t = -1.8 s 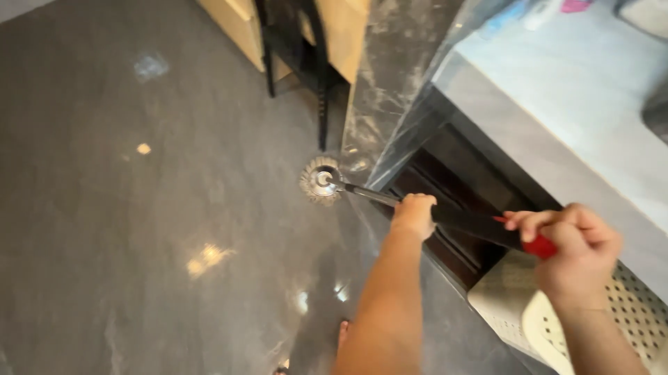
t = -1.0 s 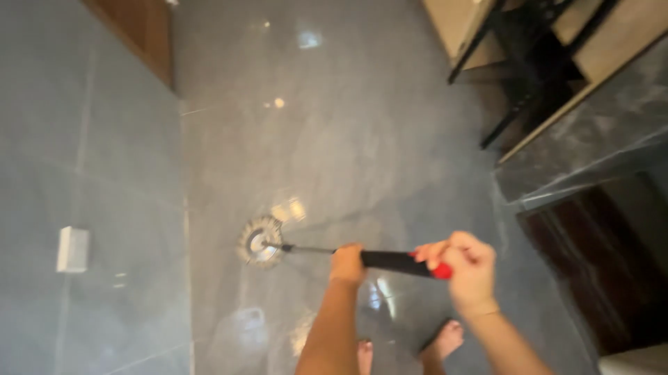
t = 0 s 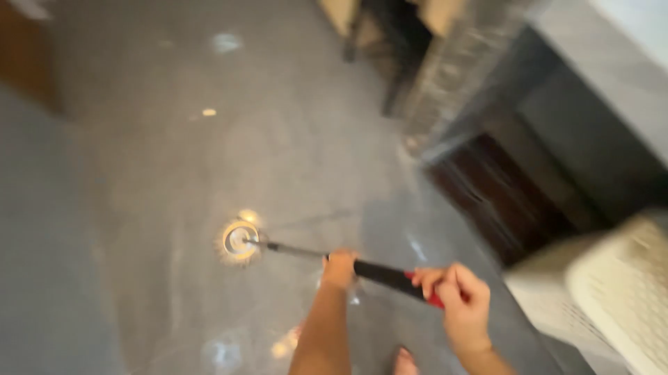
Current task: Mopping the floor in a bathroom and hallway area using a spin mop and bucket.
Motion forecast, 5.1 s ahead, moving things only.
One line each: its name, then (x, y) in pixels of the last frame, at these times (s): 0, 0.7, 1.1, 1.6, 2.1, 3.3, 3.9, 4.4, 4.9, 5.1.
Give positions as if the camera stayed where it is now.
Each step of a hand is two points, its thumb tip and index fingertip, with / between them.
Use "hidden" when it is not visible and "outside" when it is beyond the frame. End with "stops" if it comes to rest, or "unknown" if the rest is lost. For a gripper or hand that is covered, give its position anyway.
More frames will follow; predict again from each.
spin mop with black and red handle: (311, 254) (453, 165) (393, 182) (248, 275) outside (549, 323) outside outside outside outside
left hand: (354, 271)/(357, 264) (470, 194)/(473, 189) (418, 199)/(413, 192) (299, 262)/(291, 252) (248, 357)/(238, 343) (591, 348)/(597, 327) outside outside outside outside
right hand: (442, 283)/(446, 298) (588, 193)/(596, 204) (507, 172)/(517, 187) (326, 248)/(344, 258) (261, 368)/outside outside outside outside outside outside

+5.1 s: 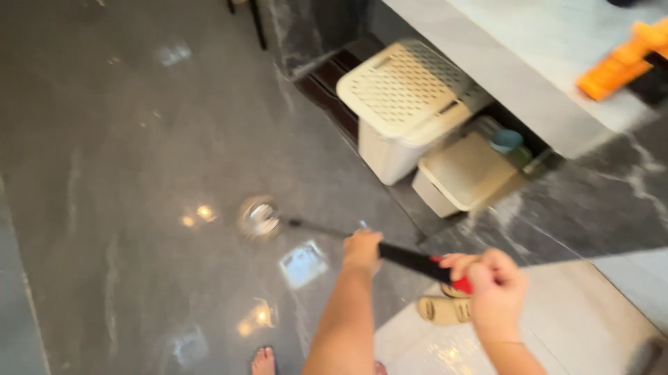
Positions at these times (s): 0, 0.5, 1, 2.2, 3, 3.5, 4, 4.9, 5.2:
spin mop with black and red handle: (332, 233) (428, 228) (271, 310) (319, 360) (432, 343) outside outside outside outside
left hand: (376, 257)/(380, 245) (468, 257)/(474, 250) (340, 297)/(335, 285) (367, 338)/(375, 333) (496, 345)/(503, 337) outside outside outside outside
right hand: (474, 265)/(480, 279) (621, 296)/(628, 317) (425, 299)/(434, 318) (496, 373)/outside outside outside outside outside outside

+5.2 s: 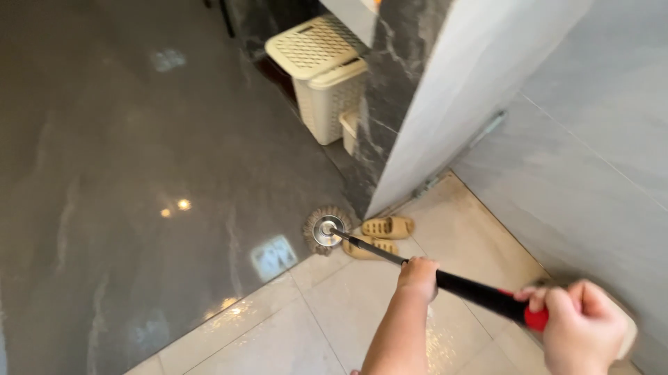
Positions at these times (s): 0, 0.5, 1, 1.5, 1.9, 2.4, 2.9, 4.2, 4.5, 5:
spin mop with black and red handle: (386, 255) (195, 304) (26, 319) outside outside outside outside outside outside outside
left hand: (429, 280)/(436, 276) (265, 284)/(263, 283) (81, 305)/(54, 283) (24, 263)/outside outside (2, 258)/outside (4, 251)/outside outside outside (93, 356)/(57, 356)
right hand: (554, 291)/(566, 319) (289, 258)/(284, 265) (11, 281)/(20, 283) outside outside outside outside outside outside outside

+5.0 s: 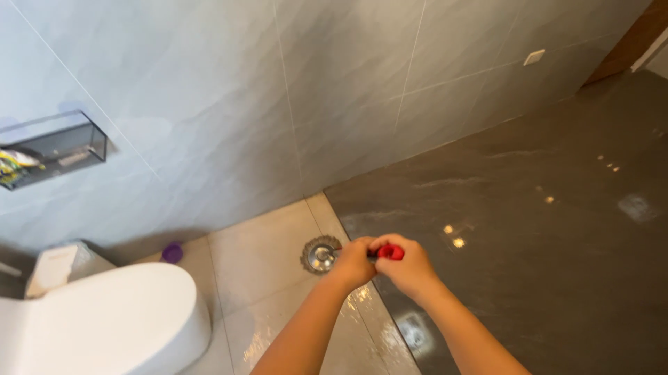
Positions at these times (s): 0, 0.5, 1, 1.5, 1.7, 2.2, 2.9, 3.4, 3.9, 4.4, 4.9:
spin mop with black and red handle: (372, 254) (347, 262) (323, 243) (322, 238) (335, 269) outside (425, 370) (302, 289) (261, 295) outside outside
left hand: (383, 266)/(386, 245) (374, 283)/(379, 269) (349, 279)/(350, 264) (347, 279)/(346, 249) (369, 321)/(367, 293) outside outside (347, 319)/(347, 311) (301, 326)/(302, 317) outside outside
right hand: (378, 260)/(374, 246) (381, 287)/(373, 268) (346, 291)/(346, 269) (357, 281)/(346, 260) (384, 336)/(367, 308) outside outside (368, 346)/(345, 317) (322, 348)/(298, 324) outside outside

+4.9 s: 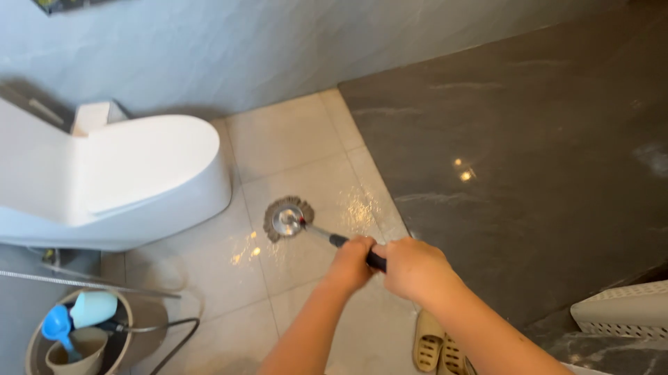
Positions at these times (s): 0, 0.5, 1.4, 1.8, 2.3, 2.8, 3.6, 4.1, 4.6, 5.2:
spin mop with black and red handle: (332, 239) (264, 178) (404, 280) (507, 366) (480, 297) (431, 211) outside outside outside outside
left hand: (378, 267)/(374, 253) (296, 207)/(297, 197) (465, 338)/(453, 309) outside (540, 373)/(532, 339) (450, 271)/(457, 246) outside outside outside outside
right hand: (394, 275)/(377, 266) (296, 211)/(289, 206) (495, 366)/(470, 324) outside outside/(562, 355) (471, 278)/(470, 250) outside outside outside outside

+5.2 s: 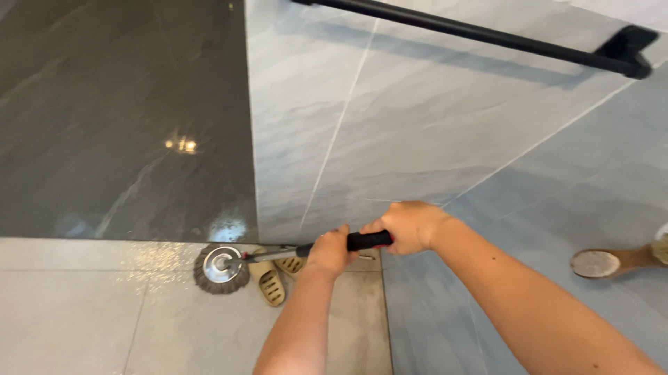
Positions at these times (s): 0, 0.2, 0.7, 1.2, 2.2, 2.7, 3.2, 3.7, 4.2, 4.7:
spin mop with black and red handle: (297, 251) (268, 256) (123, 325) outside (248, 273) outside outside (140, 319) (112, 339) outside
left hand: (356, 255)/(345, 233) (327, 258)/(316, 240) (205, 314)/(190, 300) outside (316, 210)/(295, 213) outside outside (225, 247)/(195, 249) (202, 283)/(178, 280) outside
right hand: (388, 249)/(362, 237) (348, 252)/(332, 245) (223, 315)/(185, 308) outside (342, 170)/(307, 183) outside outside (231, 235)/(191, 242) (207, 282)/(173, 280) outside

